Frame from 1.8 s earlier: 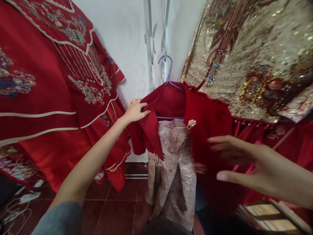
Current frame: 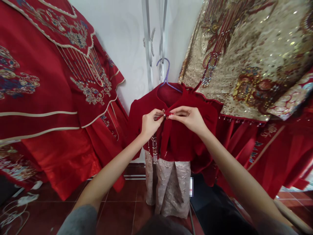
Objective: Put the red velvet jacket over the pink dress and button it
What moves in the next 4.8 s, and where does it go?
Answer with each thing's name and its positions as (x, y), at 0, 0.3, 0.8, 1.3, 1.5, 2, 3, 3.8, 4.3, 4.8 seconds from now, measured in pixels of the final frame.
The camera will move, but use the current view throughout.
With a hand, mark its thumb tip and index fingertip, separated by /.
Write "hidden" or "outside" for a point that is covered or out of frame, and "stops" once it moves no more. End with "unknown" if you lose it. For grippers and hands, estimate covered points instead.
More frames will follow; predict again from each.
red velvet jacket: (175, 132) (173, 130) (173, 130) (174, 130) (174, 130) (173, 130) (173, 125) stops
left hand: (164, 117)/(164, 115) (162, 116)/(162, 114) (168, 117)/(165, 114) (169, 117)/(165, 114) (170, 118)/(166, 115) (168, 116)/(166, 116) (167, 117)/(168, 114) (163, 117)/(169, 118) (149, 133)/(150, 133) (156, 130)/(150, 125)
right hand: (170, 117)/(170, 113) (168, 113)/(166, 111) (168, 113)/(166, 111) (168, 114)/(168, 111) (168, 114)/(168, 111) (167, 115)/(170, 109) (164, 128)/(178, 109) (180, 131)/(180, 125) (157, 144)/(160, 136) (161, 140)/(165, 136)

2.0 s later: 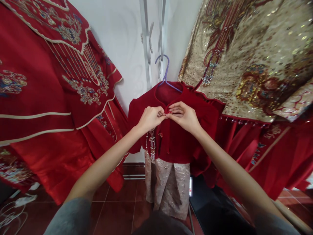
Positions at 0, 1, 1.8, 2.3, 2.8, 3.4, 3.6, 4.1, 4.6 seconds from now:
red velvet jacket: (173, 132) (173, 126) (175, 127) (175, 127) (175, 126) (177, 124) (177, 124) (172, 135) (177, 119)
left hand: (167, 117)/(165, 117) (167, 118)/(167, 115) (162, 118)/(169, 119) (147, 135)/(149, 134) (155, 132)/(149, 126) (153, 129)/(149, 124) (153, 127)/(150, 123) (159, 129)/(154, 124) (158, 128)/(155, 124)
right hand: (167, 116)/(170, 109) (163, 129)/(178, 110) (180, 133)/(180, 127) (156, 146)/(160, 138) (161, 142)/(164, 138) (156, 126)/(154, 122) (156, 125)/(153, 122) (161, 123)/(160, 120) (159, 124)/(158, 121)

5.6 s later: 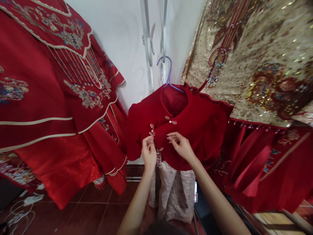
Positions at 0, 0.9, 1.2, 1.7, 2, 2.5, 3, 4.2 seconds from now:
left hand: (153, 140)/(152, 136) (166, 153)/(161, 139) (159, 159)/(146, 147) (150, 155)/(144, 146) (151, 157)/(147, 152) (161, 154)/(159, 145) (161, 151)/(158, 144) (156, 151)/(156, 147)
right hand: (169, 137)/(166, 135) (172, 160)/(172, 154) (175, 155)/(175, 153) (178, 153)/(178, 153) (176, 154)/(173, 153) (176, 155)/(172, 152) (168, 150)/(163, 148) (163, 148)/(160, 146)

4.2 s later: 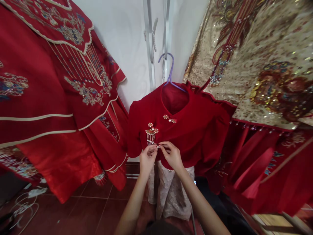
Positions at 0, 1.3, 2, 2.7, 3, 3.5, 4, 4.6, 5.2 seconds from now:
red velvet jacket: (178, 131) (178, 131) (178, 131) (178, 130) (178, 132) (177, 132) (180, 132) (178, 131) (173, 112)
left hand: (156, 150)/(156, 146) (157, 149)/(157, 149) (157, 151)/(158, 148) (156, 142)/(154, 140) (152, 130)/(153, 129) (153, 129)/(148, 126) (170, 121)/(170, 119) (169, 117)/(170, 116) (150, 119)/(151, 107)
right hand: (163, 147)/(160, 145) (162, 149)/(161, 145) (161, 149)/(163, 145) (163, 153)/(165, 147) (169, 160)/(169, 152) (165, 162)/(165, 154) (176, 169)/(175, 161) (192, 126)/(209, 109) (198, 118)/(203, 99)

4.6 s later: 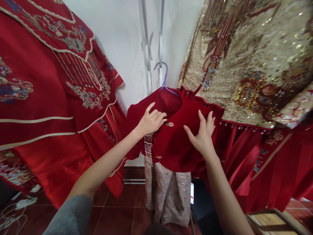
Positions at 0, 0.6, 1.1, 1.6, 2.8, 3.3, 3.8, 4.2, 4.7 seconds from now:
red velvet jacket: (173, 132) (169, 114) (168, 106) (166, 106) (119, 149) (139, 150) (122, 149) (126, 163) (155, 174)
pink sleeveless dress: (168, 184) (168, 184) (168, 184) (168, 184) (167, 163) (172, 163) (167, 164) (172, 180) (195, 183)
left hand: (164, 119)/(166, 117) (147, 121)/(148, 110) (126, 96)/(129, 100) (137, 97)/(136, 95) (132, 120)/(130, 120) (138, 108)/(138, 108) (123, 113)/(120, 114) (134, 141)/(133, 141) (170, 130)/(169, 132)
right hand: (186, 126)/(201, 111) (192, 120)/(196, 102) (212, 83)/(232, 81) unknown

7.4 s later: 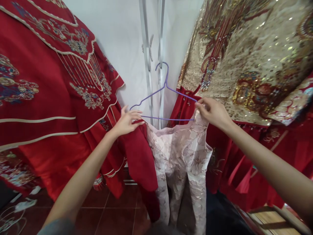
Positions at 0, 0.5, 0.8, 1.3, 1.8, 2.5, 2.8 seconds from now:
red velvet jacket: (141, 160) (117, 152) (121, 150) (132, 158) (124, 153) (131, 143) (136, 151)
pink sleeveless dress: (180, 167) (167, 165) (168, 163) (171, 163) (170, 163) (173, 162) (175, 161)
left hand: (145, 125)/(143, 125) (123, 120)/(122, 121) (126, 117)/(124, 118) (127, 118)/(125, 120) (128, 117)/(127, 117) (139, 106)/(140, 107) (119, 104)/(117, 105)

